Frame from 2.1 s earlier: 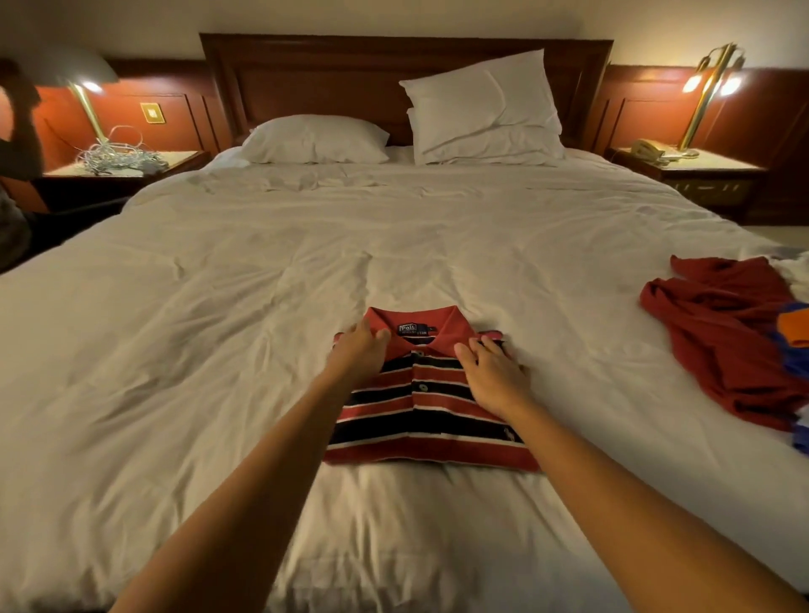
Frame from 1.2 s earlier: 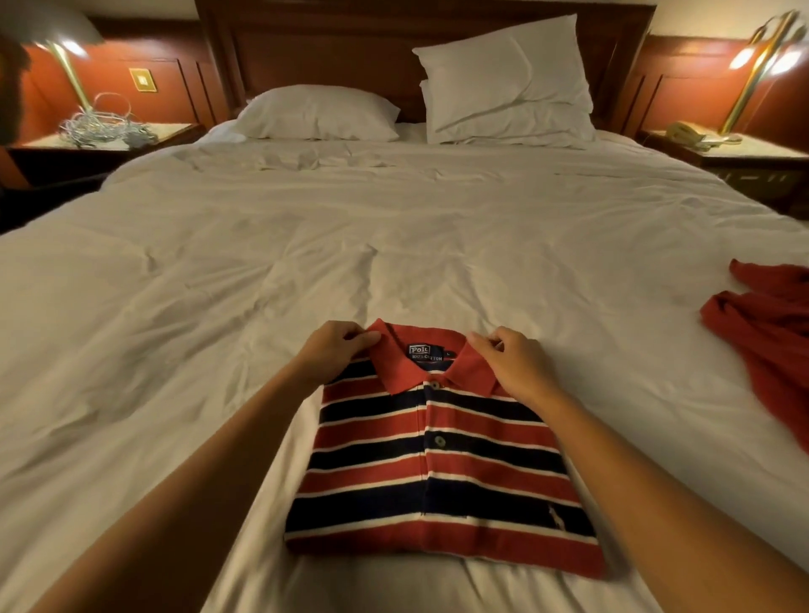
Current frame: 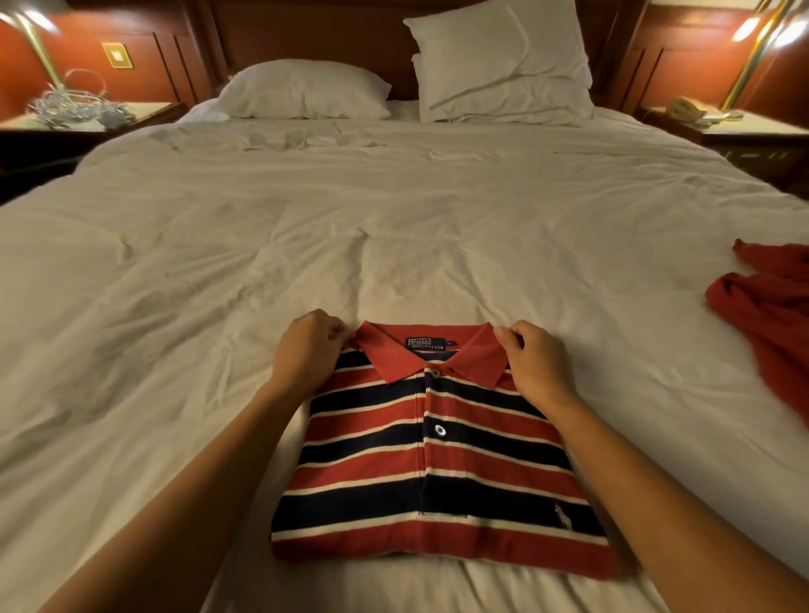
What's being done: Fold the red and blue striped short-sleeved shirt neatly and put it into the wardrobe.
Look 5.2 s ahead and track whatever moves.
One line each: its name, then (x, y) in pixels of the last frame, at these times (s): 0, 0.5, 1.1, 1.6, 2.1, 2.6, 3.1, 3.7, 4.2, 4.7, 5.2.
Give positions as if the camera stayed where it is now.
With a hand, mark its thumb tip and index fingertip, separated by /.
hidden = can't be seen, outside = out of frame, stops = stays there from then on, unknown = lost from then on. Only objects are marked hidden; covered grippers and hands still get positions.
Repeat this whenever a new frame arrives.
red and navy striped polo shirt: (434, 445) (433, 442) (433, 442) (430, 440) (431, 465) (330, 17) hidden hidden hidden hidden hidden
left hand: (347, 327)/(350, 337) (333, 419)/(322, 402) (321, 438)/(314, 454) (390, 346)/(358, 351) (384, 349)/(378, 349) outside unknown
right hand: (499, 326)/(503, 347) (528, 461)/(547, 434) (512, 476)/(533, 480) (467, 352)/(489, 343) (474, 360)/(493, 364) outside unknown

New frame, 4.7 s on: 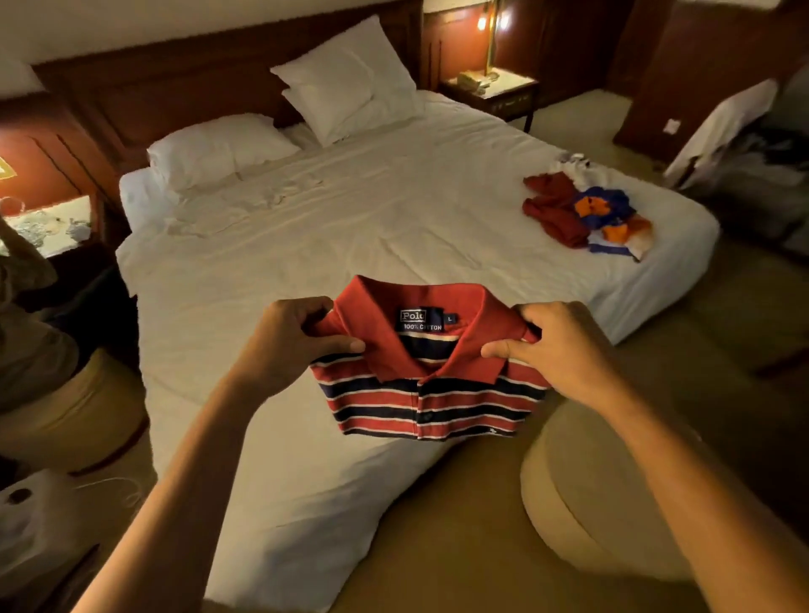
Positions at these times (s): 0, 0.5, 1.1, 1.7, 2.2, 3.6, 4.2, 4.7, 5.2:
red and navy striped polo shirt: (425, 379) (690, 554) hidden hidden hidden hidden hidden hidden hidden
left hand: (364, 347)/(340, 337) (654, 476)/(645, 449) unknown
right hand: (478, 353)/(526, 352) outside unknown

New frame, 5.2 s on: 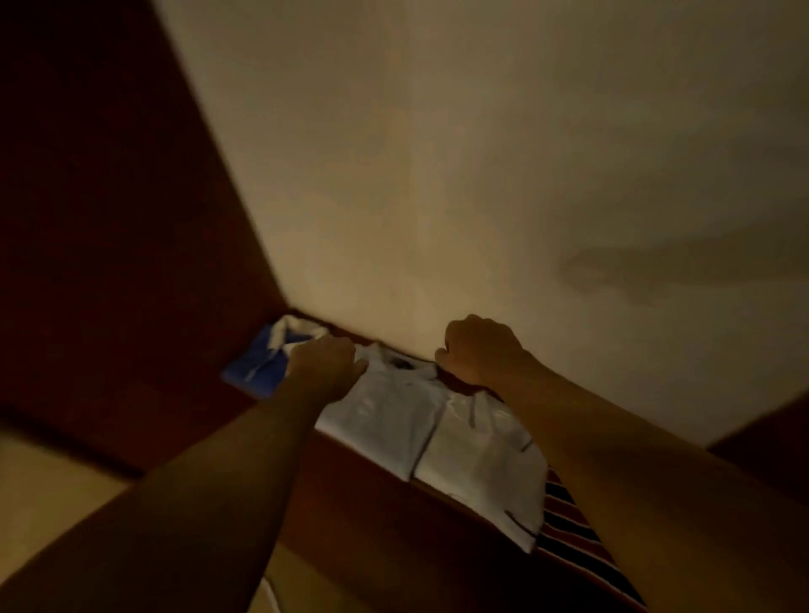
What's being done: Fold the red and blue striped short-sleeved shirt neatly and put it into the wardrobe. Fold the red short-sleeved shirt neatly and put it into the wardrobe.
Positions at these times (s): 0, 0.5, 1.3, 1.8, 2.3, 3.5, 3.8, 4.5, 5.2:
left hand: (365, 357)/(344, 354) outside unknown
right hand: (438, 348)/(453, 346) outside unknown

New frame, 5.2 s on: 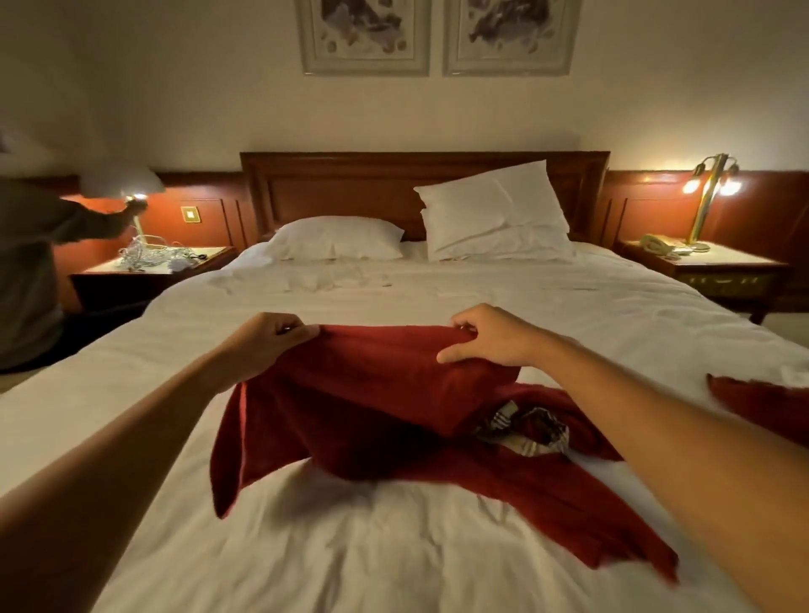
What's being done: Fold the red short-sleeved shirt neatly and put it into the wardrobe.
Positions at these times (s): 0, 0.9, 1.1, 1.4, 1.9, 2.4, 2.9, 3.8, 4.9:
red short-sleeved shirt with plaid collar: (404, 411) (445, 456) (451, 443) (414, 443) (448, 419) (567, 492) hidden hidden (460, 219)
left hand: (318, 327)/(309, 349) (454, 448)/(444, 448) (402, 368)/(404, 379) (393, 297)/(396, 306) (311, 218)/(285, 211) (293, 144)/(286, 168) outside outside/(235, 62) (361, 208)/(327, 221)
right hand: (433, 360)/(442, 351) (515, 436)/(523, 411) (529, 448)/(540, 442) (470, 417)/(480, 368) (549, 259)/(565, 253) (674, 189)/(747, 197) outside unknown

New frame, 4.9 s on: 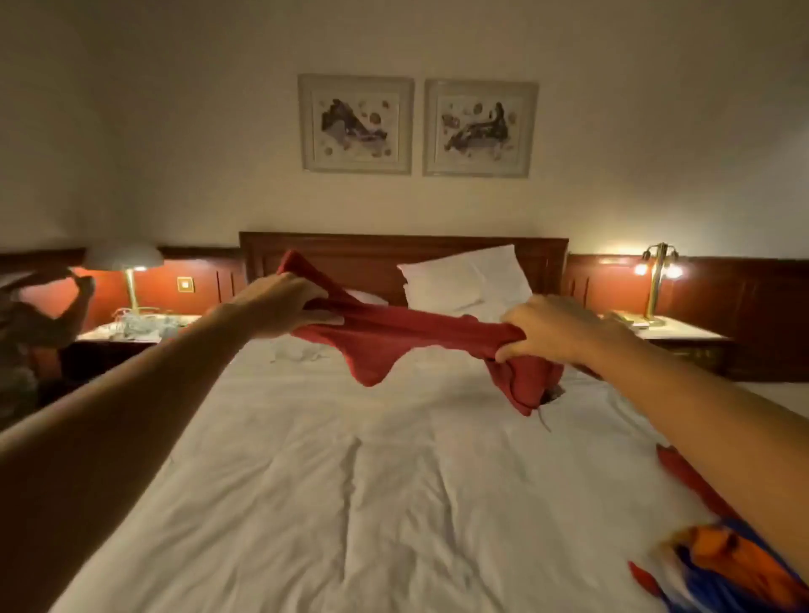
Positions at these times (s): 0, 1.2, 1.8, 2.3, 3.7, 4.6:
red short-sleeved shirt with plaid collar: (411, 335) (387, 557) (401, 575) (389, 590) (428, 567) (443, 591)
left hand: (343, 317)/(317, 323) (155, 596)/outside outside/(194, 595) outside (367, 558)/(360, 521) outside/(358, 587)
right hand: (491, 360)/(513, 342) outside/(540, 599) outside outside (590, 505)/(605, 517) outside

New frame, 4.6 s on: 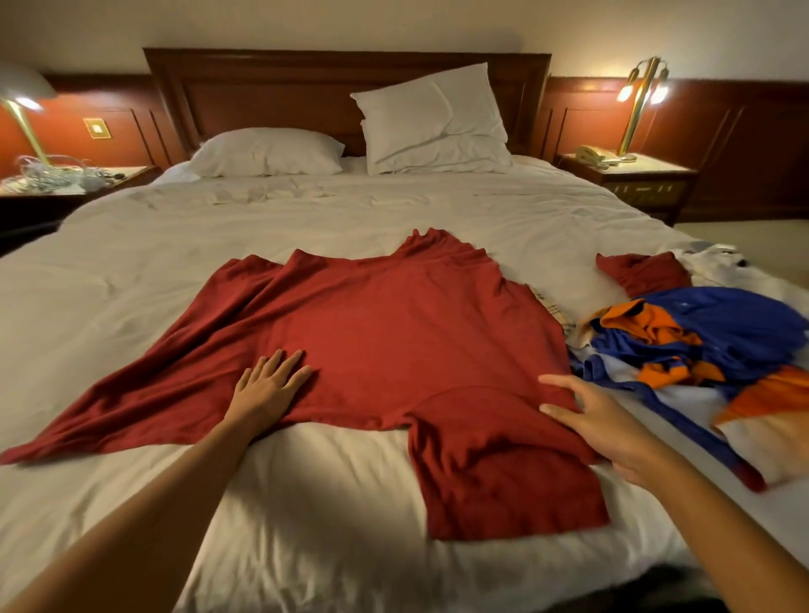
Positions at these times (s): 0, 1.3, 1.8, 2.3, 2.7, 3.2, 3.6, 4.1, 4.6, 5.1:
red short-sleeved shirt with plaid collar: (379, 348) (359, 356) (351, 346) (346, 346) (343, 341) (318, 330) (322, 329) (320, 323) (325, 326) (333, 338)
left hand: (298, 386)/(309, 359) (292, 402)/(300, 374) (175, 381)/(155, 362) (160, 381)/(145, 372) (231, 297)/(209, 292) (193, 251)/(183, 236) (232, 277)/(214, 275) (203, 245)/(194, 239) (234, 293)/(232, 272) (172, 360)/(162, 339)
right hand: (536, 404)/(532, 377) (414, 423)/(423, 436) (349, 414)/(360, 389) (326, 362)/(335, 367) (337, 318)/(355, 294) (334, 289)/(347, 269) (334, 288)/(347, 271) (335, 289)/(348, 274) (337, 291)/(349, 275) (286, 375)/(295, 345)

